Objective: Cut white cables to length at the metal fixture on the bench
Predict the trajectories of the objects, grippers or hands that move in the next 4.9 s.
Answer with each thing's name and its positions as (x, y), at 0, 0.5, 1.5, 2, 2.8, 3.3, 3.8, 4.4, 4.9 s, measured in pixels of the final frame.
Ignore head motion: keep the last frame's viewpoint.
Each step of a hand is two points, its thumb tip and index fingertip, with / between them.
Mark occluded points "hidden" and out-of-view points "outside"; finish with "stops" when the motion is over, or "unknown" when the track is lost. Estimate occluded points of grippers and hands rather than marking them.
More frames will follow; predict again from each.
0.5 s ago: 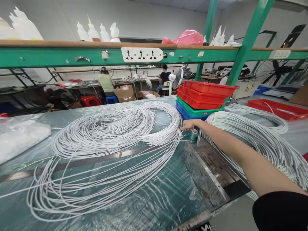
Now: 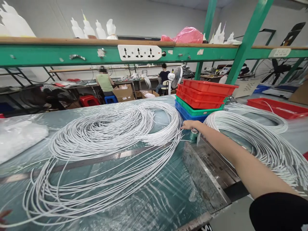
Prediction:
white cable: hidden hidden outside (98, 226) (98, 225) outside stops
right hand: (179, 129)/(186, 130) (166, 119)/(167, 119) (171, 119)/(171, 120) (171, 118)/(172, 119) (168, 118)/(170, 119) (169, 122)/(170, 124) stops

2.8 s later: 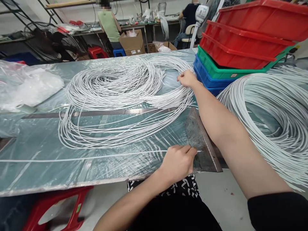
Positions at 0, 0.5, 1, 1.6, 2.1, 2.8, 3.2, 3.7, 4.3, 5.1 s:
white cable: (94, 158) (88, 162) (89, 162) (88, 162) (89, 161) (88, 162) (87, 161) (88, 161) (87, 162) (85, 163)
right hand: (176, 78)/(178, 80) (176, 84)/(177, 86) (175, 85)/(176, 88) (175, 85)/(177, 88) (175, 85)/(177, 88) (174, 85)/(175, 87) stops

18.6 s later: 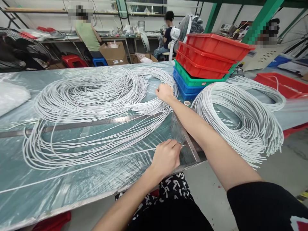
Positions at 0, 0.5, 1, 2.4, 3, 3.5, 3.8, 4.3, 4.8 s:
white cable: (89, 166) (92, 166) (92, 168) (78, 173) (68, 178) stops

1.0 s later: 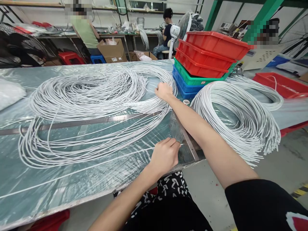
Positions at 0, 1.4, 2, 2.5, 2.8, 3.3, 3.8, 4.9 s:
white cable: (89, 167) (75, 172) (64, 177) (63, 176) (63, 175) (63, 175) (63, 176) (70, 173)

